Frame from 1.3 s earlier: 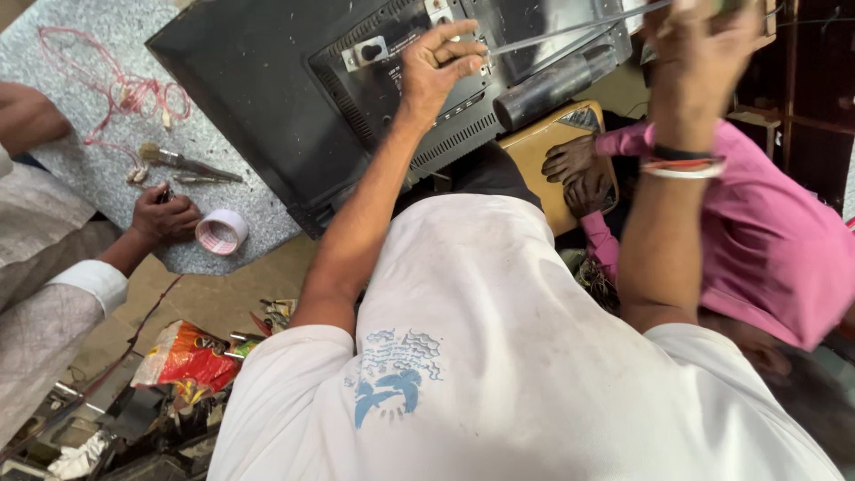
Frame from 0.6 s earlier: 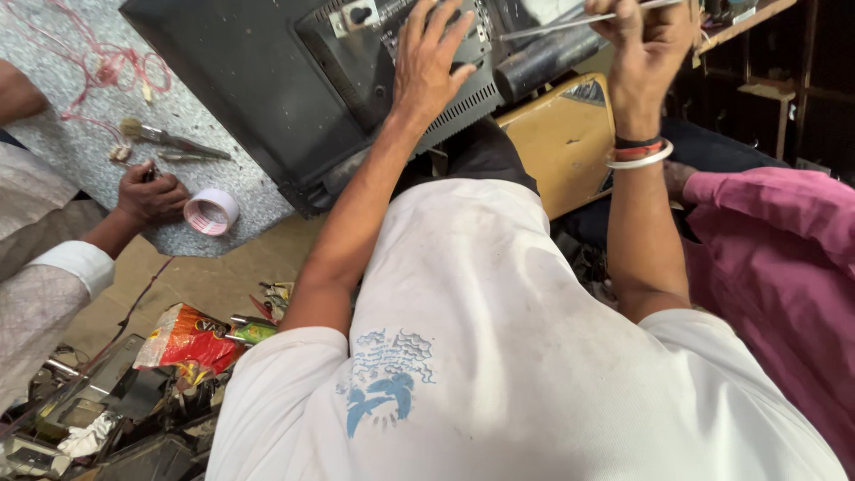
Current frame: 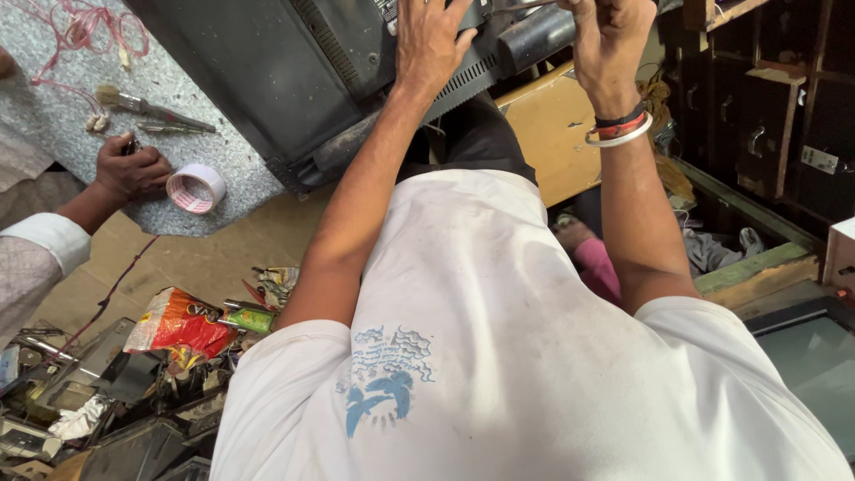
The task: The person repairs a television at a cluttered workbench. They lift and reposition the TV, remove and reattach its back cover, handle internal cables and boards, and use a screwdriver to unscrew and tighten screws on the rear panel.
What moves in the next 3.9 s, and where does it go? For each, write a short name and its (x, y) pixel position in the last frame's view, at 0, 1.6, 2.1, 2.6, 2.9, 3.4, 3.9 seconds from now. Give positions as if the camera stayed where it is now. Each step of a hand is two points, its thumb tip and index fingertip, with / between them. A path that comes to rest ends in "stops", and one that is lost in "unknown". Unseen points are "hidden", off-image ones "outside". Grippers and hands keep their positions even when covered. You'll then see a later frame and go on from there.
long screwdriver with blue handle: (541, 3) outside (601, 5) (634, 21) (587, 32) (580, 48) (596, 45)
right hand: outside (520, 9)/outside (531, 5)/outside (529, 11)/outside (491, 53)/outside (501, 62)/(514, 11) (522, 58)/(534, 8)

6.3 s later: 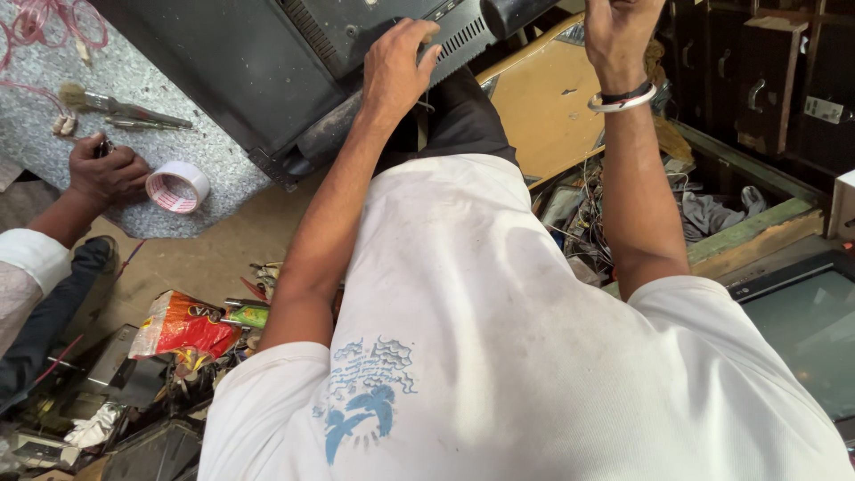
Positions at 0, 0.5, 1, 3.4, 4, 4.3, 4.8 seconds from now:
left hand: (438, 50)/(434, 28) (438, 50)/(434, 29) (414, 48)/(409, 31) (131, 51)/(126, 57) outside outside outside

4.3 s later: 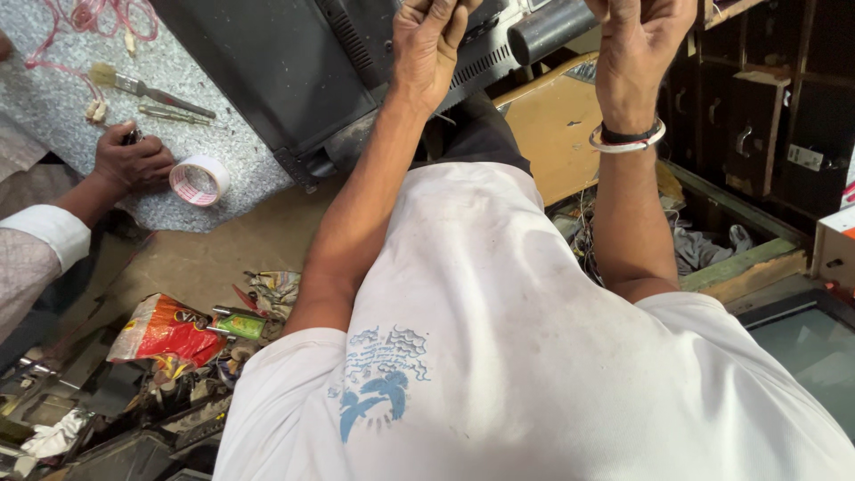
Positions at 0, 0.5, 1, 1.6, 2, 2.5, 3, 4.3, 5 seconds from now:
long screwdriver with blue handle: (773, 8) (781, 12) (658, 22) (653, 28) (609, 58) (622, 22) (670, 38) (692, 9) outside
left hand: outside outside (414, 9)/(417, 7) (401, 11)/(405, 7) (405, 8)/(410, 3) (399, 7)/(404, 3) (413, 6)/outside (443, 0)/outside (427, 22)/(418, 8)
right hand: outside outside/(625, 9) (582, 13)/(582, 11) (582, 15)/(581, 15) (558, 32)/(557, 25) (567, 9)/(570, 13) (579, 21)/outside (617, 8)/outside outside

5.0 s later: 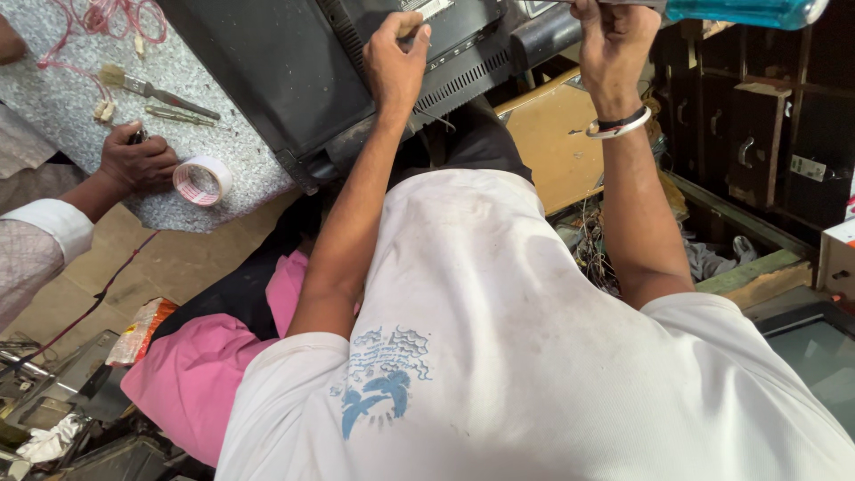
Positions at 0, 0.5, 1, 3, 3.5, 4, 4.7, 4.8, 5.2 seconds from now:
long screwdriver with blue handle: (671, 4) outside outside outside outside outside outside outside outside
left hand: (427, 28)/(418, 15) (420, 31)/(412, 21) (406, 28)/(400, 21) (266, 111)/(250, 102) unknown
right hand: outside/(583, 1) outside outside outside outside (471, 29)/(469, 4) (451, 24)/outside (455, 26)/outside outside

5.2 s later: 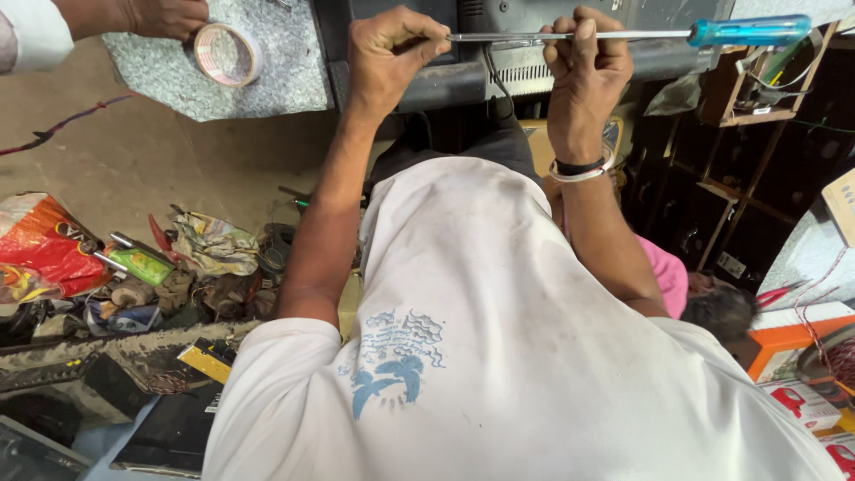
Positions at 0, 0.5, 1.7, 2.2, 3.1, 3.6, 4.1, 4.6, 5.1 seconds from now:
long screwdriver with blue handle: (641, 35) (661, 33) (824, 14) outside (708, 149) (600, 150) (580, 117) (577, 129) (502, 81)
left hand: (447, 41)/(440, 33) (481, 50)/outside (318, 70)/(306, 62) (334, 64)/(320, 57) (495, 1)/outside outside outside (330, 20)/(353, 18) (338, 81)/(312, 52)
right hand: (588, 26)/(580, 12) (612, 23)/(602, 7) outside outside (649, 89)/(651, 82) (571, 109)/(578, 89) (543, 76)/(553, 56) (495, 74)/(493, 67) (423, 77)/(419, 77)

